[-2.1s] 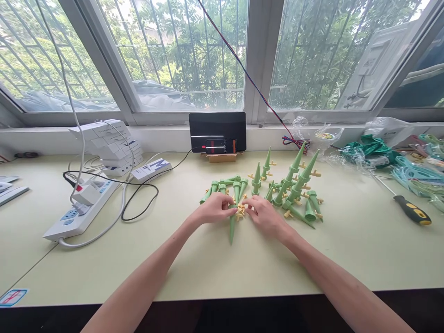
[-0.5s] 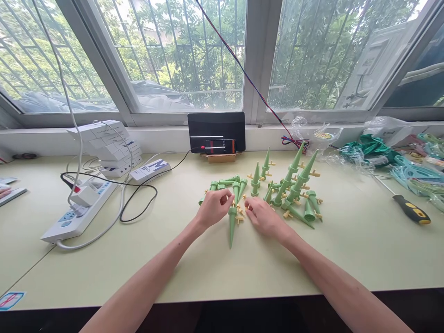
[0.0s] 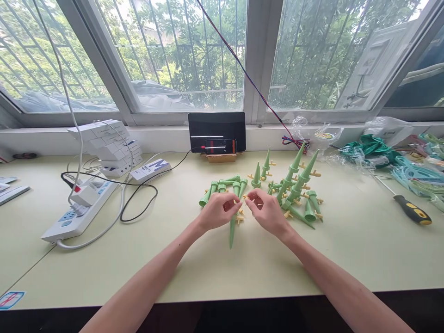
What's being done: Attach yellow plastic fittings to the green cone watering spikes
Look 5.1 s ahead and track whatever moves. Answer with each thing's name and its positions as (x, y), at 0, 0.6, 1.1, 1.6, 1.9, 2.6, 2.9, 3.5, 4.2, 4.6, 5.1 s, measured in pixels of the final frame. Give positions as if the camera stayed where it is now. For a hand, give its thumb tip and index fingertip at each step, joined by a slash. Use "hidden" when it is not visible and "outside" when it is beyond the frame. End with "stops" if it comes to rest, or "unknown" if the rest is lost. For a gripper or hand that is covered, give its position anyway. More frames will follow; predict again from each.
green cone watering spike: (232, 228) (232, 228) (232, 228) (234, 227) (237, 224) (237, 224) (236, 224) (237, 218) (236, 211) stops
yellow plastic fitting: (244, 198) (242, 201) (243, 200) (242, 202) (242, 202) (240, 206) (240, 206) (243, 200) (246, 196) (244, 199) (242, 203)
left hand: (241, 204)/(239, 210) (244, 209)/(243, 214) (241, 205)/(242, 212) (241, 207)/(239, 211) (240, 206)/(239, 210) (239, 206)/(239, 210) (238, 206)/(239, 210) (237, 201)/(241, 205) (237, 197)/(239, 200) stops
right hand: (247, 200)/(248, 203) (244, 201)/(247, 205) (245, 201)/(246, 204) (245, 202)/(243, 204) (245, 203)/(243, 208) (242, 206)/(242, 211) (243, 207)/(243, 212) (246, 202)/(245, 205) (250, 197)/(247, 202) (247, 199)/(245, 204) (244, 202)/(243, 206)

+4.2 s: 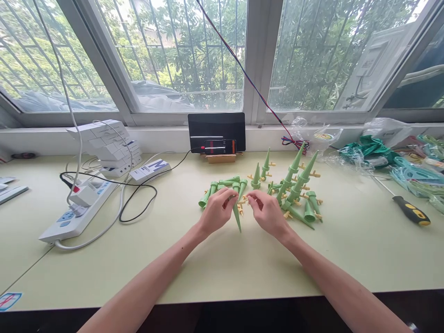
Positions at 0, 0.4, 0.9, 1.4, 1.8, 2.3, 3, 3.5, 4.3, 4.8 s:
left hand: (236, 198)/(239, 201) (236, 197)/(238, 200) (237, 199)/(239, 200) (240, 201)/(238, 198) (241, 201)/(239, 196) stops
right hand: (249, 197)/(246, 202) (247, 199)/(245, 204) (244, 203)/(243, 206) (244, 204)/(243, 205) (246, 202)/(244, 204) (246, 200)/(246, 206) (246, 198)/(252, 214) (244, 201)/(244, 204) (246, 199)/(249, 211) (245, 201)/(249, 211)

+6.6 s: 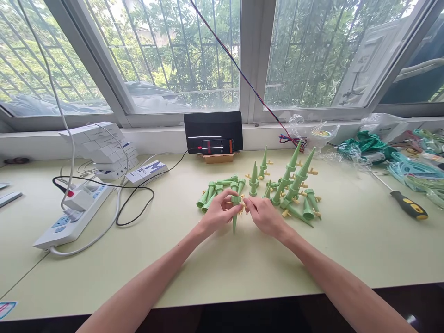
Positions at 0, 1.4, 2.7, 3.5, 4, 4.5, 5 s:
green cone watering spike: (235, 211) (233, 208) (235, 208) (235, 207) (234, 206) (231, 205) (230, 204)
left hand: (246, 207)/(239, 199) (242, 201)/(235, 195) (245, 206)/(239, 197) (242, 206)/(239, 198) (242, 205)/(238, 198) (239, 198)/(232, 193) (235, 191)/(229, 195)
right hand: (245, 198)/(249, 213) (243, 200)/(244, 206) (245, 196)/(253, 212) (244, 195)/(255, 211) (244, 194)/(251, 212) (244, 197)/(250, 210) (237, 208)/(246, 220)

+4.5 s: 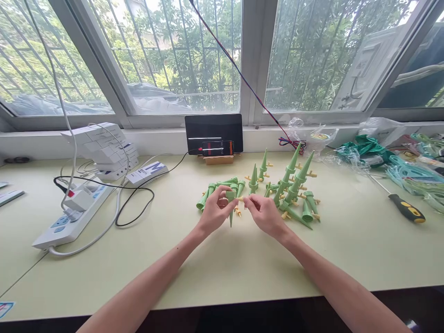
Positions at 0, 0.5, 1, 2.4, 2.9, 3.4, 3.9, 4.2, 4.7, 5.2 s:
right hand: (244, 199)/(250, 212) (237, 210)/(246, 222) (236, 218)/(246, 226) (239, 215)/(249, 219) (241, 214)/(244, 217) (241, 215)/(245, 218) (240, 207)/(246, 219) (240, 207)/(243, 220) (240, 206)/(244, 220) (241, 213)/(249, 218)

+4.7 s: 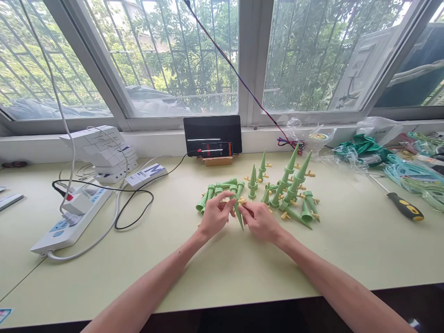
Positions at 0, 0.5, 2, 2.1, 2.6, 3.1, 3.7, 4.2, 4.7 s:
green cone watering spike: (237, 211) (236, 205) (248, 195) (247, 195) (248, 200) (233, 204) (285, 168) (277, 175) (267, 195)
left hand: (237, 200)/(236, 198) (235, 199)/(232, 203) (253, 236)/(247, 236) (253, 235)/(246, 236) (251, 234)/(243, 237) (249, 235)/(243, 239) stops
right hand: (239, 207)/(244, 221) (240, 214)/(249, 219) (251, 203)/(253, 207) (250, 205)/(253, 209) (251, 207)/(255, 213) (247, 207)/(243, 213) (294, 157)/(294, 161) (277, 163)/(281, 171) (268, 171)/(272, 178)

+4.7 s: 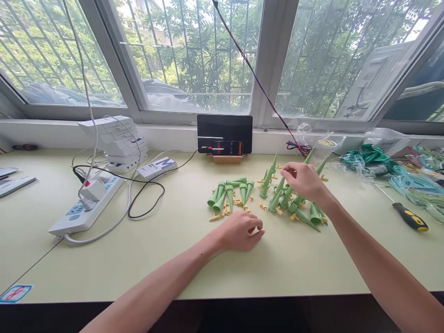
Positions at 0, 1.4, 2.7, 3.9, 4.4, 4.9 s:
green cone watering spike: (243, 192) (243, 192) (242, 190) (239, 194) (238, 197) (234, 195)
left hand: (261, 233)/(255, 238) (257, 232)/(248, 236) (257, 230)/(247, 235) (234, 183)/(227, 182) (241, 187)/(236, 186) (236, 181)/(232, 182)
right hand: (281, 171)/(284, 178) (242, 204)/(242, 203) (247, 207)/(241, 199) (243, 210)/(240, 203) (241, 214)/(237, 206) (251, 201)/(247, 199)

